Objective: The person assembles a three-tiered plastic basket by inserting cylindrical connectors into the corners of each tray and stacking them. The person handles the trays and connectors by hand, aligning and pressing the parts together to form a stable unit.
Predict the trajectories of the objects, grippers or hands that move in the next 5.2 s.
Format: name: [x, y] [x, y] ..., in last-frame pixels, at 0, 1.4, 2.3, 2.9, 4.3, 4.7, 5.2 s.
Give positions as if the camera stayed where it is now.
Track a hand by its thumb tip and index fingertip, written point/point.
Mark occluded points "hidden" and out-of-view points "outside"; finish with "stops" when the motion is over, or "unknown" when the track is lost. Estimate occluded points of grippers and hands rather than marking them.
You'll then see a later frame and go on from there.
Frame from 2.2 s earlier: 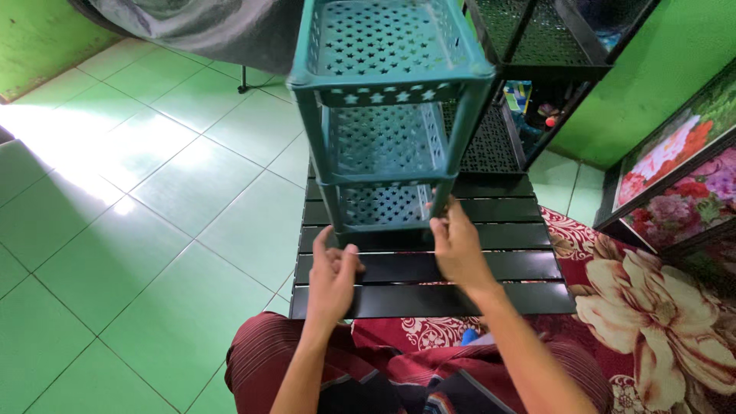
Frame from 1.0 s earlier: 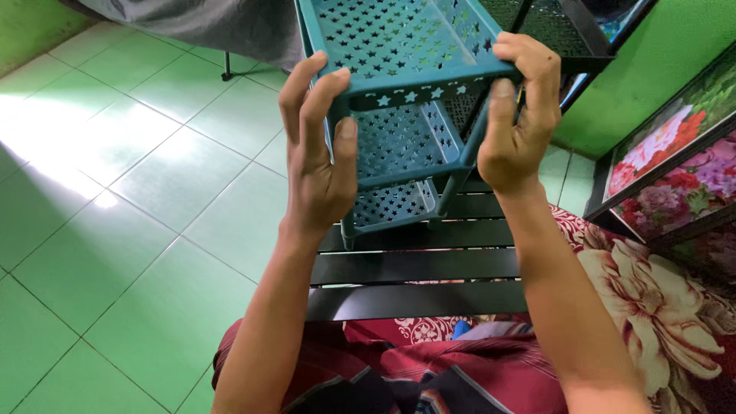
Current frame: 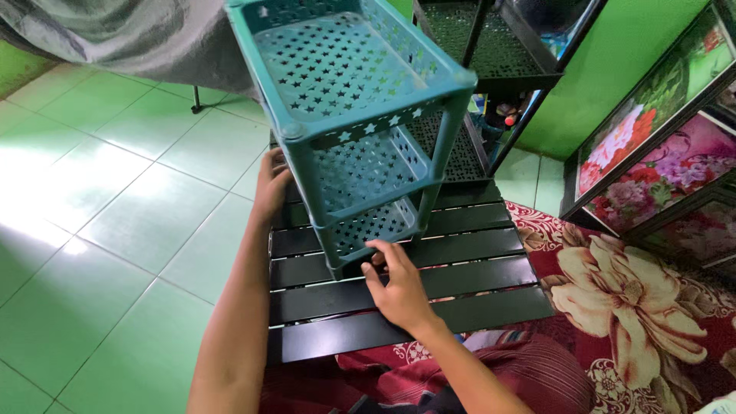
teal three-tier plastic basket rack: [357, 138] [334, 110] [320, 115] [320, 115] [350, 154] [348, 157] [354, 148]
left hand: [292, 168]/[285, 148] [286, 224]/[275, 206] [306, 236]/[258, 212] [318, 240]/[261, 217] [305, 247]/[297, 247] [302, 260]/[291, 258] [285, 252]/[265, 226]
right hand: [365, 267]/[369, 243] [412, 202]/[415, 185] [432, 238]/[448, 207] [448, 243]/[464, 223] [440, 245]/[448, 239] [436, 246]/[447, 240] [433, 230]/[448, 217]

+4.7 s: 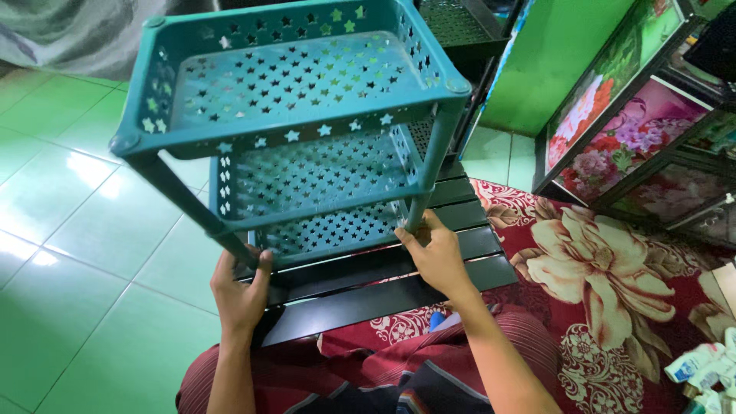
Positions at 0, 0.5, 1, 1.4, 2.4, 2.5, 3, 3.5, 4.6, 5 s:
teal three-tier plastic basket rack: [308, 149] [312, 140] [297, 139] [293, 150] [454, 201] [503, 201] [580, 193] [554, 201] [298, 135] [302, 136]
left hand: [266, 254]/[255, 254] [247, 247]/[225, 224] [112, 136]/[155, 112] [158, 182]/[128, 130] [348, 314]/[336, 278] [368, 309]/[363, 274] [436, 278]/[434, 239] [391, 283]/[390, 258] [252, 248]/[249, 240] [252, 248]/[248, 237]
right hand: [398, 230]/[409, 224] [393, 214]/[407, 201] [444, 72]/[419, 64] [409, 138]/[431, 95] [496, 300]/[499, 291] [516, 305]/[518, 300] [562, 307]/[581, 306] [537, 324]/[551, 319] [379, 224]/[381, 225] [377, 227]/[386, 208]

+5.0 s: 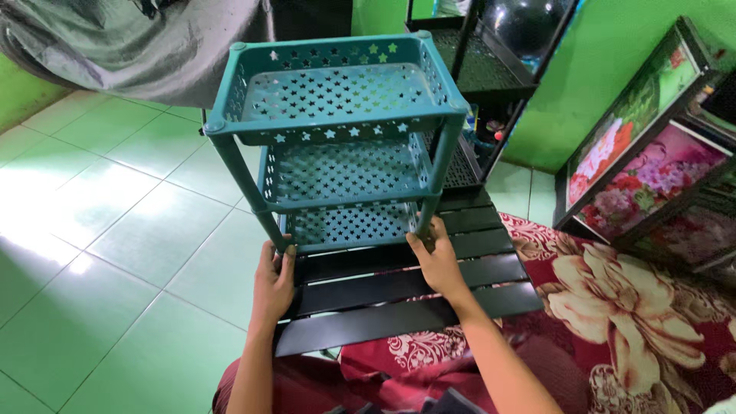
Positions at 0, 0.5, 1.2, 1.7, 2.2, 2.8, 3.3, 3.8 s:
teal three-tier plastic basket rack: [343, 147] [339, 166] [354, 142] [378, 83] outside outside outside [399, 120]
left hand: [291, 248]/[287, 238] [279, 259]/[280, 241] [200, 130]/[229, 142] [313, 45]/[282, 36] [228, 105]/[221, 116] [287, 189]/[301, 208] [276, 212]/[302, 228] [312, 290]/[311, 275]
right hand: [408, 235]/[417, 218] [421, 246]/[426, 239] [499, 189]/[488, 193] [513, 159]/[504, 160] [495, 181]/[494, 183] [485, 168]/[487, 173] [473, 177]/[479, 181] [453, 174]/[454, 180]

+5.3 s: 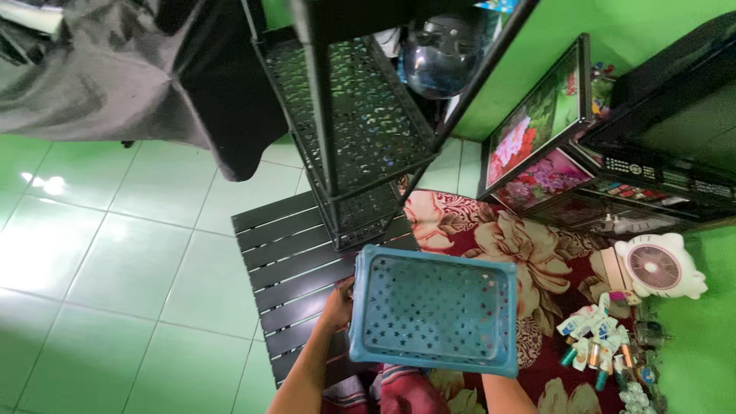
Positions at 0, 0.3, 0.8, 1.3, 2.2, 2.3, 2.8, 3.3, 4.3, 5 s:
teal three-tier plastic basket rack: [431, 310] [432, 302] [400, 285] [400, 285] [400, 285] [400, 285] [400, 285] [400, 285] [363, 231] [339, 182]
tall black tiered rack: [351, 115] [351, 115] [351, 115] [311, 113] [261, 140] [248, 156] [149, 179] [177, 191] stops
left hand: [363, 304]/[360, 280] [368, 300]/[361, 276] [305, 268]/[302, 265] [317, 238]/[309, 238] [279, 265]/[278, 264] [270, 272]/[272, 268] [239, 288]/[238, 282] [238, 304]/[230, 302] [321, 289]/[318, 290] [306, 247]/[300, 243]
right hand: [501, 272]/[487, 267] [508, 270]/[487, 262] [483, 212]/[470, 213] [376, 231]/[365, 235] [396, 220]/[400, 215] [395, 220]/[400, 217] [418, 217]/[423, 217] [475, 224]/[465, 228] [399, 261]/[401, 253] [382, 220]/[385, 219]

